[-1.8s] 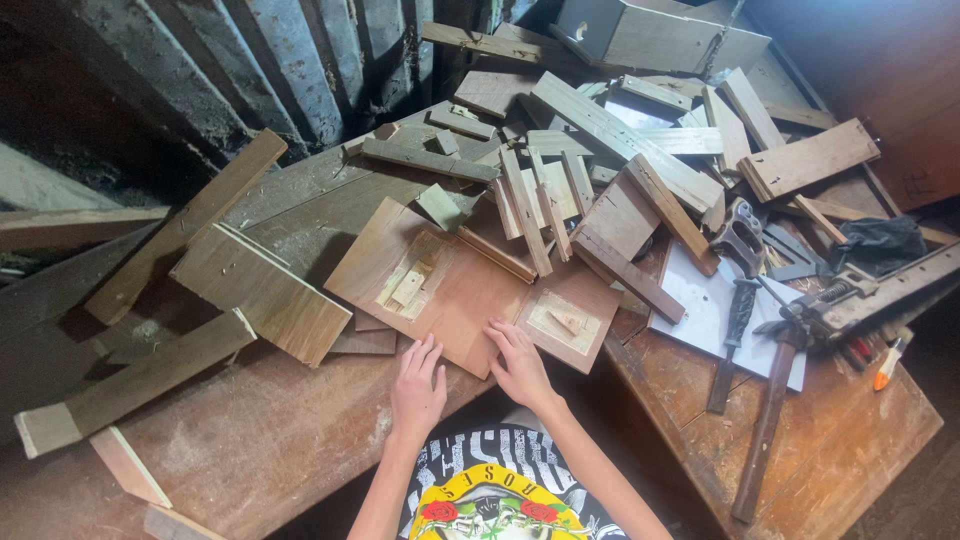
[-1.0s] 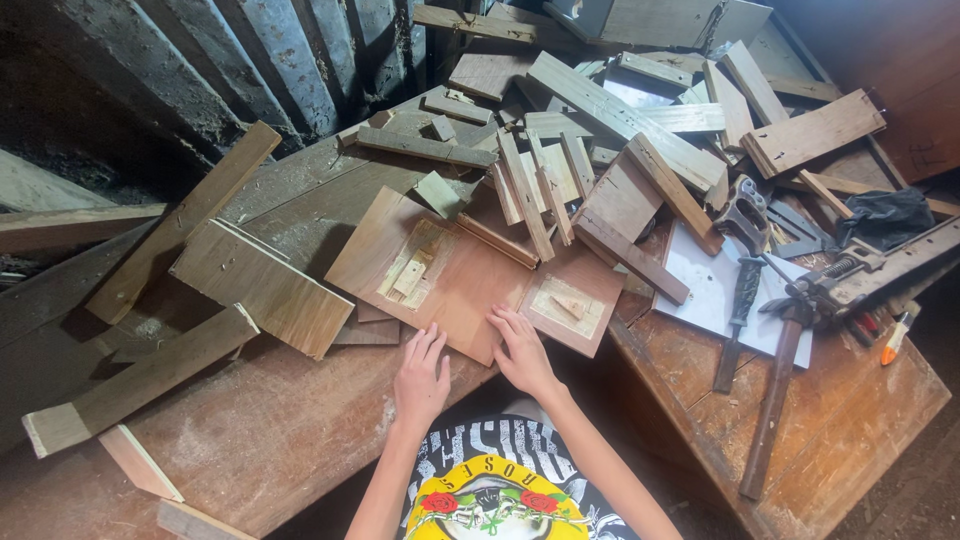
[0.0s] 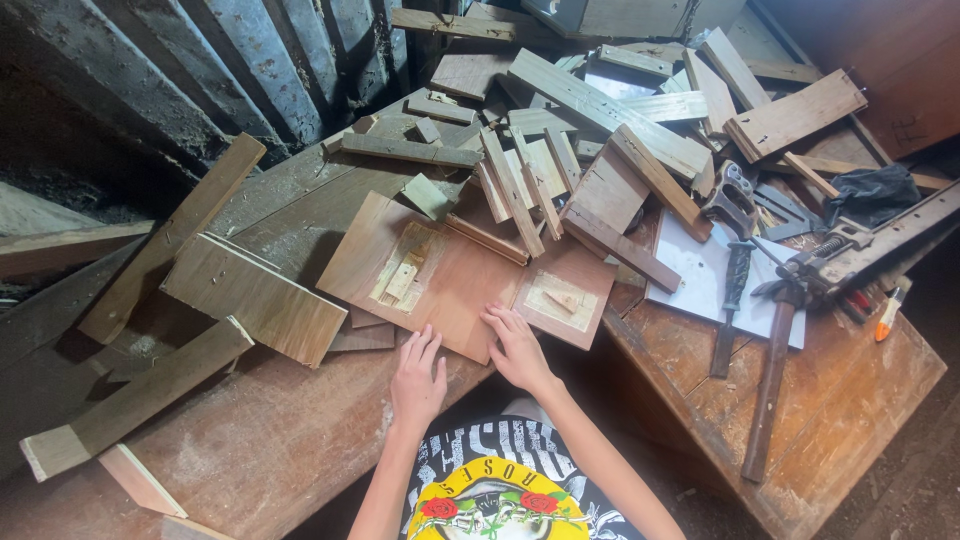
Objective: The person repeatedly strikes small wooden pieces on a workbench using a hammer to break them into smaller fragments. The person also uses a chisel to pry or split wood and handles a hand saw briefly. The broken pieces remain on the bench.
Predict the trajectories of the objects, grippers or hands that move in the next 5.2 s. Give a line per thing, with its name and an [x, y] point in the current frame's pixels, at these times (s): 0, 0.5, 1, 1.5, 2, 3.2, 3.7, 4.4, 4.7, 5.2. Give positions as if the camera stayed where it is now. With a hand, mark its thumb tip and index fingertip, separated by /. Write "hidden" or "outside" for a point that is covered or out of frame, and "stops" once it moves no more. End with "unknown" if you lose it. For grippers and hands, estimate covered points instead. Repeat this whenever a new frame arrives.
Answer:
large reddish plywood panel with torn patch: [422, 276] [422, 276] [422, 276] [422, 276] [428, 269] [321, 372] [221, 454] [241, 431] stops
chisel with black and blue handle: [732, 297] [732, 297] [732, 297] [732, 297] [732, 297] [712, 333] [649, 342] [535, 357] [514, 381] [508, 360]
claw hammer with wooden handle: [775, 363] [775, 363] [775, 363] [775, 363] [790, 365] [737, 362] stops
small tan plywood chip: hidden hidden hidden hidden hidden [369, 330] [369, 330] [369, 330] [393, 315] [395, 354]
left hand: [442, 361]/[439, 335] [448, 364]/[441, 334] [468, 375]/[464, 346] [462, 378]/[448, 364] [475, 359]/[456, 337] [316, 438]/[312, 429] [237, 527]/[234, 520] [430, 346]/[405, 327] [424, 315]/[415, 302] [418, 364]/[407, 356]
right hand: [493, 344]/[484, 314] [495, 344]/[486, 315] [553, 403]/[550, 379] [620, 396]/[626, 364] [767, 361]/[800, 349] [712, 352]/[721, 358] [673, 357]/[665, 350] [626, 359]/[586, 331] [576, 383]/[562, 386] [544, 376]/[537, 329]

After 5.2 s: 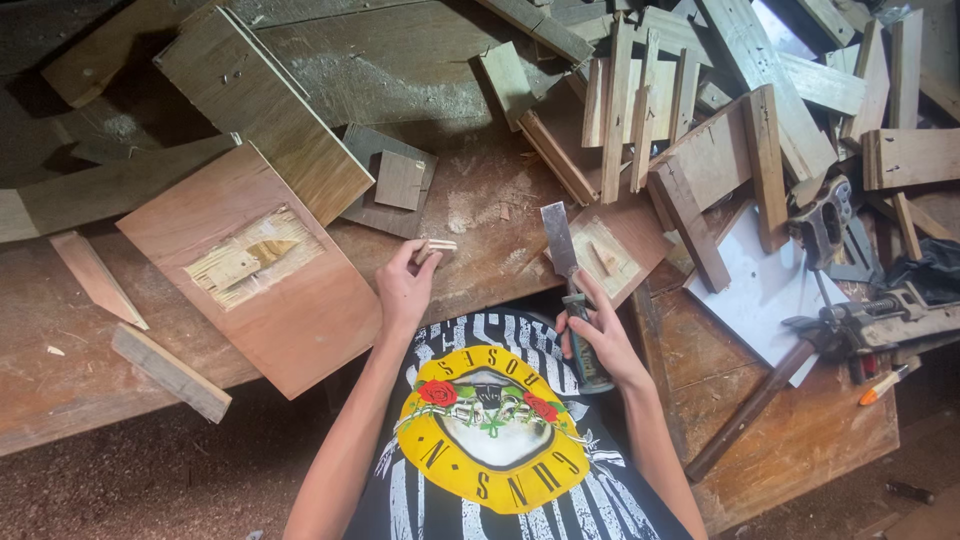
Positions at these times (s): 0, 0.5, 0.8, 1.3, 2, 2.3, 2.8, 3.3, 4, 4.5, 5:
chisel with black and blue handle: [578, 307] [569, 295] [548, 282] [524, 285] [488, 283] [482, 277] [472, 280] [496, 299] [510, 299] stops
small tan plywood chip: [438, 246] [454, 236] [450, 235] [442, 230] [441, 237] [436, 234] [428, 237] [432, 240] [467, 230] [463, 226] [492, 227]
left hand: [436, 258]/[427, 245] [450, 247]/[444, 240] [448, 251]/[442, 238] [450, 241]/[434, 242] [455, 247]/[448, 244] [455, 243]/[446, 243] [454, 238]/[446, 239] [459, 243]/[443, 245] [462, 246]/[447, 228] [452, 234]/[433, 220] [421, 212]/[400, 211]
right hand: [570, 321]/[577, 271] [554, 302]/[564, 289] [540, 301]/[551, 271] [518, 314]/[510, 266] [497, 318]/[486, 266] [491, 311]/[481, 258] [480, 308]/[473, 255] [493, 313]/[482, 264] [504, 312]/[494, 271] [521, 332]/[516, 281] [515, 338]/[511, 273]

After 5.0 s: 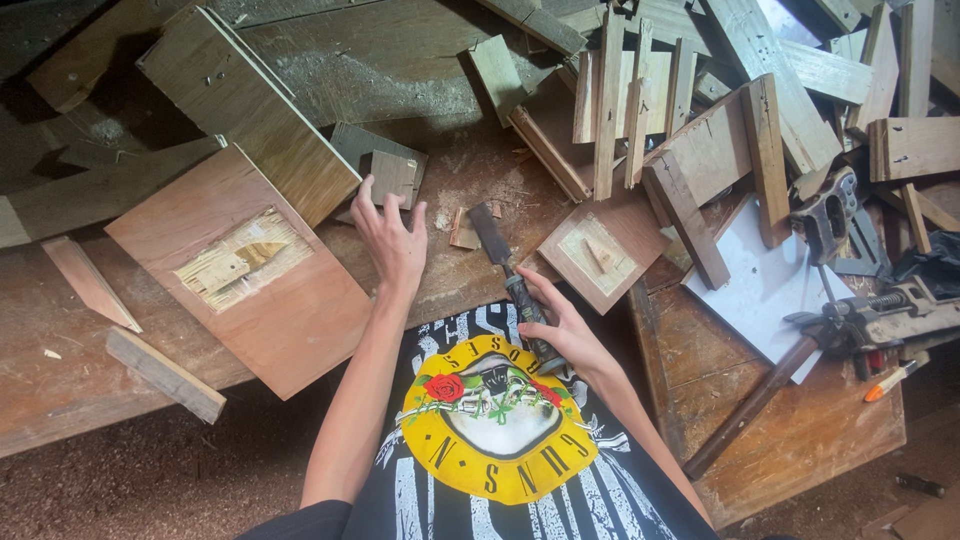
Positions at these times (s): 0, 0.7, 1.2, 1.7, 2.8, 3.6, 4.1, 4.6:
chisel with black and blue handle: [519, 291] [533, 295] [548, 288] [519, 290] [504, 271] [490, 267] [493, 272] [494, 274]
claw hammer with wooden handle: [771, 384] [771, 384] [771, 384] [771, 384] [784, 360] [717, 393] [586, 408] [610, 401]
small brown square wood piece: [393, 179] [410, 192] [455, 213] [456, 216] [438, 211] stops
left hand: [422, 205]/[400, 205] [426, 224]/[415, 216] [457, 246]/[448, 231] [464, 253]/[449, 222] [540, 272]/[525, 271] [523, 260]/[506, 263] stops
right hand: [518, 332]/[514, 267] [540, 323]/[535, 276] [557, 331]/[554, 285] [547, 322]/[527, 286] [748, 370]/[801, 373] [680, 398]/[670, 400] [578, 420]/[585, 385] [591, 412]/[596, 378]

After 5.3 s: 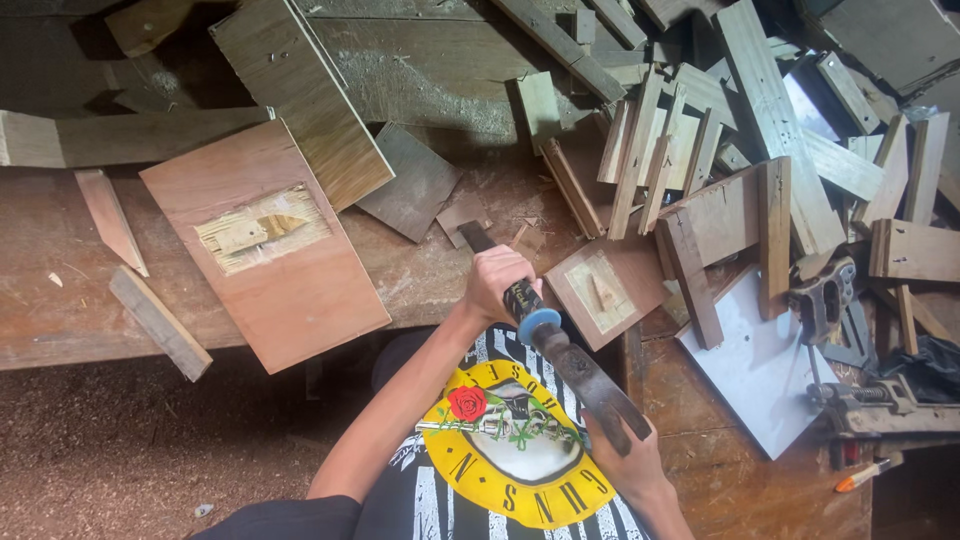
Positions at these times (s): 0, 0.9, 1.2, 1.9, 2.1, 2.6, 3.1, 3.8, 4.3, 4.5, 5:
chisel with black and blue handle: [513, 288] [513, 284] [523, 316] [439, 302] [438, 316] [439, 307] [437, 306] [451, 310] [422, 292] [422, 290] [424, 299]
claw hammer with wooden handle: [603, 405] [609, 408] [650, 384] [602, 311] [609, 308] [600, 301] [619, 309] stops
small brown square wood piece: [462, 219] [462, 219] [462, 219] [462, 219] [462, 219] [462, 219] [479, 213] [490, 214] [493, 215] [475, 216] [469, 209]
left hand: [538, 286]/[525, 287] [539, 280]/[525, 282] [552, 310]/[538, 315] [471, 290]/[462, 287] [472, 301]/[462, 298] [480, 302]/[465, 289] [477, 304]/[462, 290] [491, 308]/[474, 291] [475, 288]/[448, 273] [466, 285]/[441, 271] [466, 294]/[443, 282]
right hand: [592, 425]/[594, 412] [592, 419]/[593, 412] [623, 393]/[627, 384] [571, 297]/[593, 289] [576, 292]/[597, 287] [577, 292]/[599, 281] [469, 240]/[497, 191] [481, 246]/[504, 177] [484, 246]/[511, 184] [469, 248]/[494, 184] [456, 240]/[489, 174]

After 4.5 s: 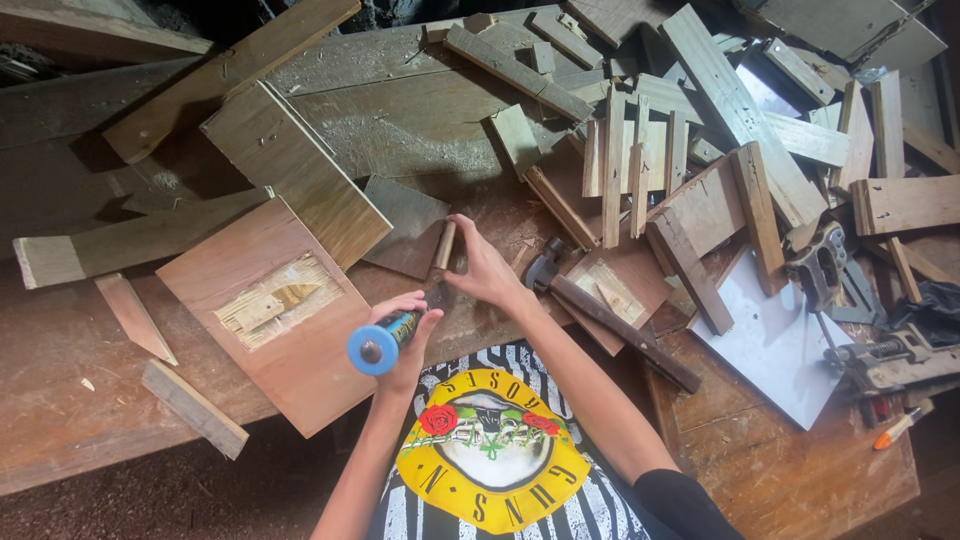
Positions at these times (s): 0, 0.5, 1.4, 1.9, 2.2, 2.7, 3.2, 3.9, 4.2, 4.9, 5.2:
chisel with black and blue handle: [398, 326] [402, 334] [406, 333] [410, 334] [408, 334] [405, 215] [425, 212] [406, 234] stops
claw hammer with wooden handle: [602, 312] [602, 312] [602, 312] [602, 312] [602, 312] [596, 312] [590, 314] [590, 319] [589, 318] [575, 318] [562, 304]
pale rectangular wood block: [516, 138] [516, 138] [516, 138] [516, 138] [516, 138] [516, 138] [516, 138] [504, 141] [498, 139] [463, 303] [464, 300]
left hand: [438, 313]/[412, 305] [441, 322]/[418, 315] [447, 322]/[424, 313] [448, 321]/[427, 312] [445, 320]/[423, 311] [421, 222]/[394, 212] [435, 225]/[408, 202] [501, 135]/[472, 100] [492, 122]/[470, 109] [461, 273]/[460, 261] [461, 273]/[461, 263]
right hand: [443, 277]/[456, 214] [429, 272]/[449, 205] [432, 273]/[452, 216] [450, 269]/[469, 217] [450, 269]/[469, 219] [559, 273]/[564, 274] [546, 301]/[561, 279] [543, 299]/[556, 275] [542, 300]/[555, 277] [537, 293]/[550, 276] [542, 295]/[550, 290]

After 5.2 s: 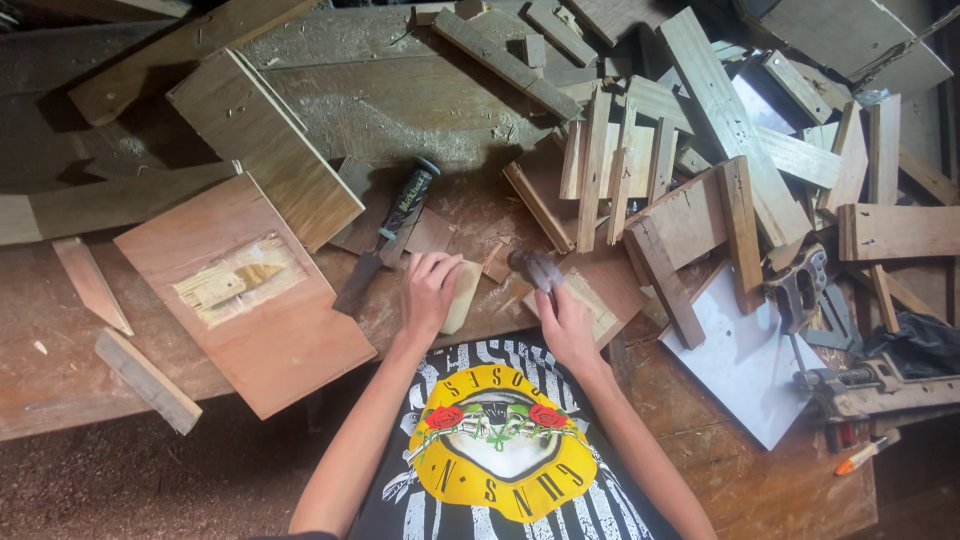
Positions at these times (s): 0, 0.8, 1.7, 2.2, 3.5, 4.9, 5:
claw hammer with wooden handle: [558, 307] [552, 334] [544, 321] [533, 314] [538, 302] stops
pale rectangular wood block: [459, 295] [464, 292] [469, 275] [473, 277] [468, 282] stops
left hand: [458, 268]/[459, 258] [483, 304]/[434, 266] [461, 291]/[461, 280] stops
right hand: [539, 297]/[547, 293] [546, 353]/[548, 352] [537, 341]/[543, 338] [526, 326]/[535, 318] stops

